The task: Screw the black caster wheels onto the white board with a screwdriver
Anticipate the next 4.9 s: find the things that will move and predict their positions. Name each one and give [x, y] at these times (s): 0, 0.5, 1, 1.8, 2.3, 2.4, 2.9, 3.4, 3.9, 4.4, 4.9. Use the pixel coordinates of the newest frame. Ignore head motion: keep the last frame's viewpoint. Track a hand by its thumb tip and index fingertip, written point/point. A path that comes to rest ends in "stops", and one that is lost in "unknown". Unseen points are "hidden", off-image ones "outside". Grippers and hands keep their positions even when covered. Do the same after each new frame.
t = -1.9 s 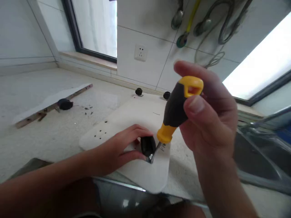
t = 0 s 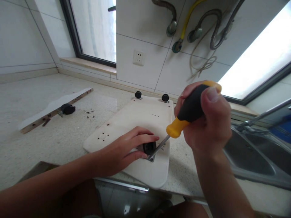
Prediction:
yellow and black screwdriver: [185, 117] [209, 167] [213, 186] [212, 184] [232, 197] [241, 200] [190, 157] [180, 156] [166, 148] [162, 145] [150, 137]
black caster wheel with metal plate: [150, 149] [151, 152] [152, 154] [155, 159] [151, 150] [152, 150] [152, 150] [151, 150] stops
left hand: [144, 153]/[159, 141] [148, 159]/[153, 161] [155, 160]/[152, 166] [153, 162]/[169, 151] [142, 150]/[155, 135] [141, 149]/[156, 134] [141, 151]/[155, 137] [140, 150]/[153, 138] stops
right hand: [205, 85]/[185, 97] [233, 148]/[218, 149] [232, 165]/[217, 161] [236, 170]/[221, 164] outside/[249, 179] outside/[272, 185] [206, 145]/[202, 133] [199, 142]/[193, 130] [170, 131]/[173, 125] [164, 126]/[169, 123] [146, 120]/[154, 100]

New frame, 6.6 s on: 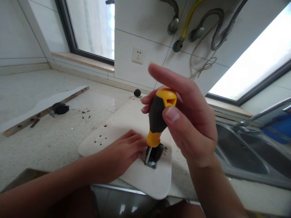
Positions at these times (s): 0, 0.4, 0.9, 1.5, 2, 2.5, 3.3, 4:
yellow and black screwdriver: [157, 122] [162, 126] [163, 125] [160, 124] [166, 126] [161, 122] [165, 122] [170, 121]
left hand: [143, 152]/[158, 150] [142, 152]/[154, 152] [142, 153]/[157, 147] [142, 152]/[158, 145] [143, 153]/[158, 146] [142, 153]/[155, 148] [142, 152]/[158, 143] [141, 151]/[157, 139]
right hand: [162, 112]/[155, 77] [170, 119]/[162, 87] [164, 117]/[171, 90] [145, 127]/[156, 76] [160, 120]/[180, 91] [164, 112]/[161, 82] unknown

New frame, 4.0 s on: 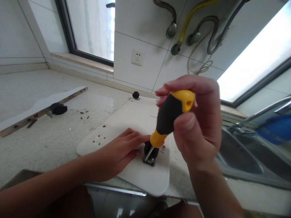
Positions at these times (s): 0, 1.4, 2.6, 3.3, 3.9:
yellow and black screwdriver: [166, 120] [172, 123] hidden [163, 119] [158, 120]
left hand: [139, 151]/[155, 139] [140, 151]/[155, 139] [140, 153]/[150, 128] [142, 160]/[148, 125] [145, 161]/[151, 129]

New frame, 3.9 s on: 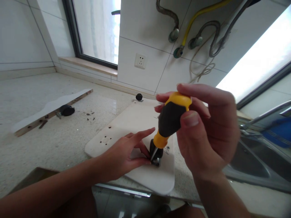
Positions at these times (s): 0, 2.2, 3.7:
yellow and black screwdriver: [169, 122] outside [183, 112]
left hand: [150, 161]/[156, 131] [102, 105]/[104, 108] unknown
right hand: [174, 118]/[184, 86] outside [182, 96]/[186, 89]

